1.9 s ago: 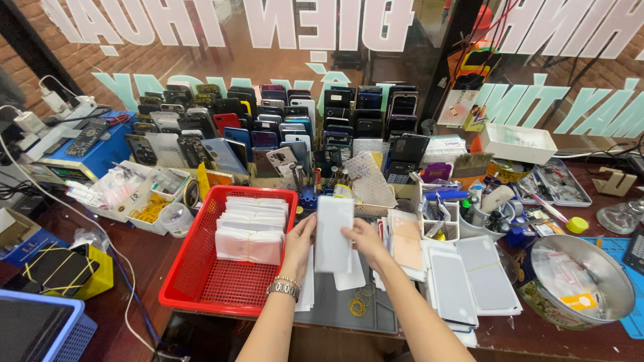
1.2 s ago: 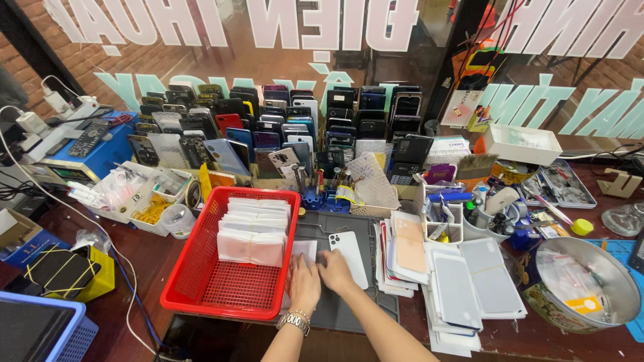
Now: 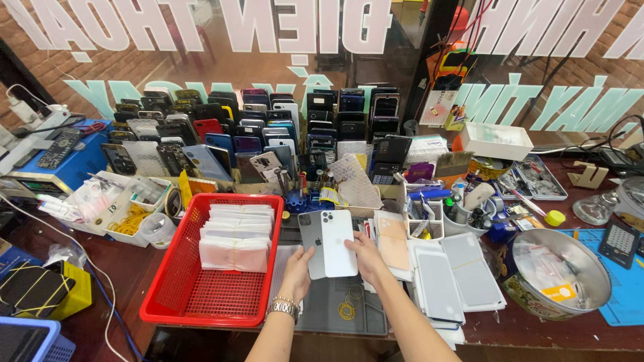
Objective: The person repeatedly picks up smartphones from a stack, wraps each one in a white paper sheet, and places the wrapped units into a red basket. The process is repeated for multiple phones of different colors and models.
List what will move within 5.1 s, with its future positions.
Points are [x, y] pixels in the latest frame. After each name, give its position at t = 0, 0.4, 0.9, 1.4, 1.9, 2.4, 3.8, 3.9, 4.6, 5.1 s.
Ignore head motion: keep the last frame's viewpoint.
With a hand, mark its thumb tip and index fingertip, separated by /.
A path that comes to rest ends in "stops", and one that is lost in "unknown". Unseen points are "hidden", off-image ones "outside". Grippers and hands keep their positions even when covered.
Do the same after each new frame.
stack of white paper sleeves: [283, 274] [283, 274] [287, 269] [290, 269] [295, 270] [302, 269] [310, 248] [310, 246] [296, 252] [307, 238]
white phone back panel: [339, 243] [338, 246] [340, 255] [339, 255] [340, 257] [345, 257] hidden hidden [315, 259] hidden
left hand: [312, 249]/[317, 244] [315, 248]/[320, 243] [305, 274]/[283, 258] [304, 280]/[287, 262] [312, 286]/[277, 260] [317, 288]/[274, 253] [311, 257]/[306, 240] [304, 248]/[306, 240] [289, 243]/[289, 246] [296, 235]/[301, 234]
right hand: [345, 241]/[345, 232] [340, 242]/[341, 235] [343, 249]/[344, 244] [342, 250]/[342, 244] [342, 252]/[341, 246] [345, 251]/[342, 246] [324, 255]/[328, 235] [324, 254]/[327, 237] [333, 236]/[336, 230] [326, 237]/[326, 231]

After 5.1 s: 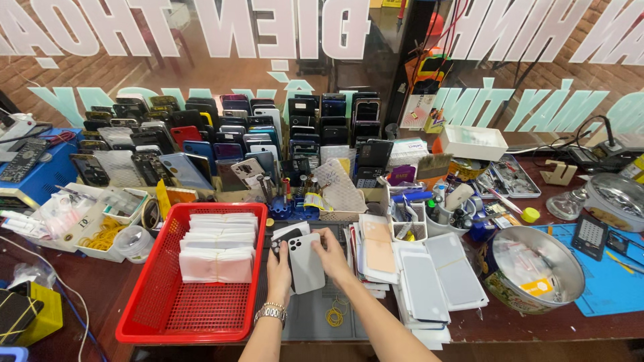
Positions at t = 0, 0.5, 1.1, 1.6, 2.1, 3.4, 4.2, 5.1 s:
stack of white paper sleeves: [295, 245] [298, 253] [300, 260] [300, 260] [299, 259] [298, 260] [306, 263] [306, 259]
yellow rubber band: hidden hidden hidden hidden hidden [332, 297] [324, 253] [311, 251]
left hand: [284, 243]/[288, 241] [280, 249]/[288, 242] [305, 262]/[294, 248] [307, 269]/[299, 258] [299, 251]/[296, 245] [298, 253]/[298, 250] [303, 257]/[310, 255] [310, 252]/[298, 236]
right hand: [313, 244]/[314, 237] [308, 253]/[314, 237] [311, 270]/[322, 244] [313, 276]/[317, 257] [312, 260]/[313, 239] [340, 308]/[336, 300] [323, 257]/[321, 255] [320, 243]/[320, 256]

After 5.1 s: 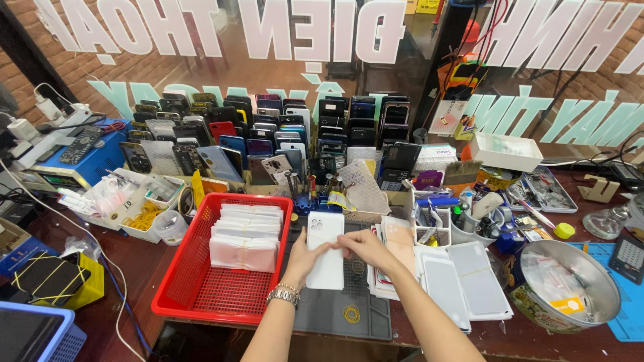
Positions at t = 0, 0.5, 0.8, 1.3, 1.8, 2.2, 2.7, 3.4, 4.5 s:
stack of white paper sleeves: [325, 251] [344, 251] [353, 247] [346, 241] [321, 232] [276, 229] [221, 256] [245, 253] [244, 258]
yellow rubber band: [331, 244] [345, 239] [354, 237] [345, 235] [322, 227] [275, 228] [220, 250] [245, 254] [244, 258]
left hand: [330, 245]/[319, 228] [348, 249]/[323, 221] [342, 241]/[337, 231] [332, 235]/[339, 240] [309, 228]/[316, 233] [253, 227]/[256, 223] [225, 252]/[220, 252] [286, 232]/[261, 220] [391, 256]/[379, 252]
right hand: [340, 237]/[340, 250] [353, 235]/[346, 238] [362, 229]/[355, 229] [351, 223]/[345, 227] [338, 231]/[331, 232] [291, 240]/[288, 233] [248, 261]/[242, 246] [305, 232]/[308, 217] [405, 257]/[403, 255]

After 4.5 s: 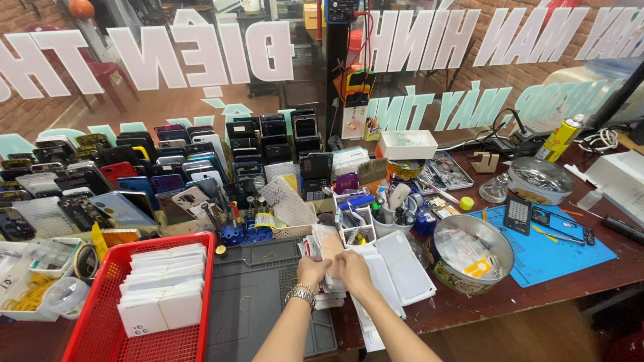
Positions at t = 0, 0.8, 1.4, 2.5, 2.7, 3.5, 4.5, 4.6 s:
stack of white sleeves with blue handwriting: [329, 251] [279, 254] [267, 279] [259, 276] [261, 278] [240, 282] [248, 282] [251, 281]
yellow rubber band: [330, 248] [300, 260] [267, 273] [284, 277] hidden hidden hidden hidden
black phone back panel: hidden hidden [266, 279] [261, 274] [263, 277] [292, 270] [279, 288] [279, 288]
left hand: [330, 262]/[320, 261] [293, 255]/[289, 255] [266, 267]/[281, 274] [259, 261]/[278, 268] [261, 267]/[276, 270] [229, 272]/[258, 273] [232, 269]/[260, 266] [232, 269]/[262, 267]
right hand: [341, 260]/[339, 258] [286, 280]/[290, 265] [270, 271]/[275, 266] [290, 280]/[292, 278] [283, 270]/[289, 270] [296, 269]/[302, 254] [256, 272]/[261, 260] [256, 272]/[262, 260]

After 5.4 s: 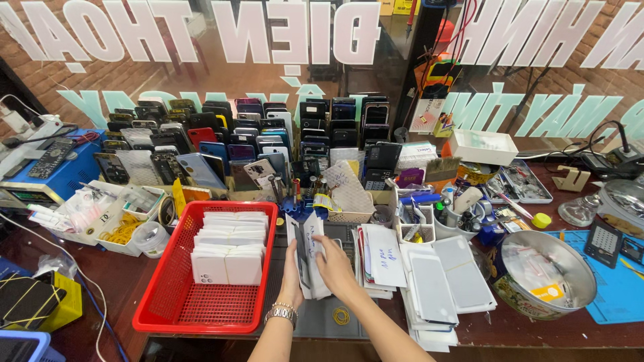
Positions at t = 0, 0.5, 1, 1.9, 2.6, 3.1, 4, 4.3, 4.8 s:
stack of white sleeves with blue handwriting: [310, 256] [314, 258] [297, 267] [310, 260] [313, 259] [312, 256] [318, 246] [343, 230] [364, 236]
dark gray phone back panel: [303, 259] [312, 256] [332, 243] [331, 254] [331, 254] [331, 254] [331, 254] [331, 254] hidden
rose gold phone back panel: hidden hidden hidden [297, 259] [297, 256] [297, 254] [301, 260] [295, 267] [329, 261]
left hand: [293, 241]/[310, 243] [300, 244]/[300, 245] [296, 255]/[299, 258] [304, 249]/[295, 247] [295, 245]/[310, 244] [306, 251]/[308, 247] [303, 255]/[292, 251] [294, 266]/[286, 258] [321, 265]/[317, 250]
right hand: [314, 254]/[314, 235] [314, 254]/[321, 255] [342, 246]/[346, 249] [307, 262]/[308, 263] [321, 254]/[321, 231] [313, 255]/[314, 238] [314, 249]/[321, 249] [351, 231]/[356, 231] [371, 239]/[390, 218]

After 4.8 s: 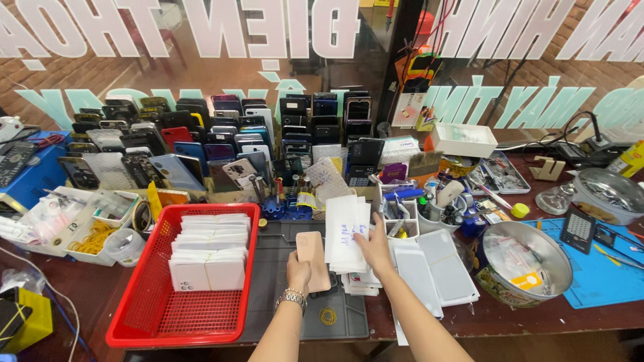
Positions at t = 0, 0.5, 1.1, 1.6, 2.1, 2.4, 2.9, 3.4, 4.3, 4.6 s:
stack of white sleeves with blue handwriting: [347, 234] [338, 236] [294, 256] [274, 259] [270, 265] stops
rose gold phone back panel: [313, 261] [323, 266] [323, 266] [323, 266] [317, 260] [317, 260] [317, 259] [316, 258] [315, 248] [325, 241]
single white paper sleeve: hidden hidden hidden [276, 257] [272, 262] [272, 262] [272, 262] [274, 262] [282, 246] [296, 254]
left hand: [306, 265]/[301, 250] [300, 252]/[294, 250] [294, 261]/[291, 253] [285, 276]/[281, 258] [289, 283]/[276, 264] [292, 283]/[281, 262] [290, 285]/[275, 261] [284, 283]/[268, 263] [284, 263]/[286, 259] [290, 267]/[298, 267]
right hand: [354, 236]/[373, 215] [346, 238]/[347, 228] [309, 253]/[315, 231] [288, 268]/[295, 251] [313, 250]/[313, 246] [316, 259]/[326, 244] [309, 274]/[318, 253] [315, 272]/[327, 241] [321, 240]/[318, 239] [333, 233]/[318, 235]

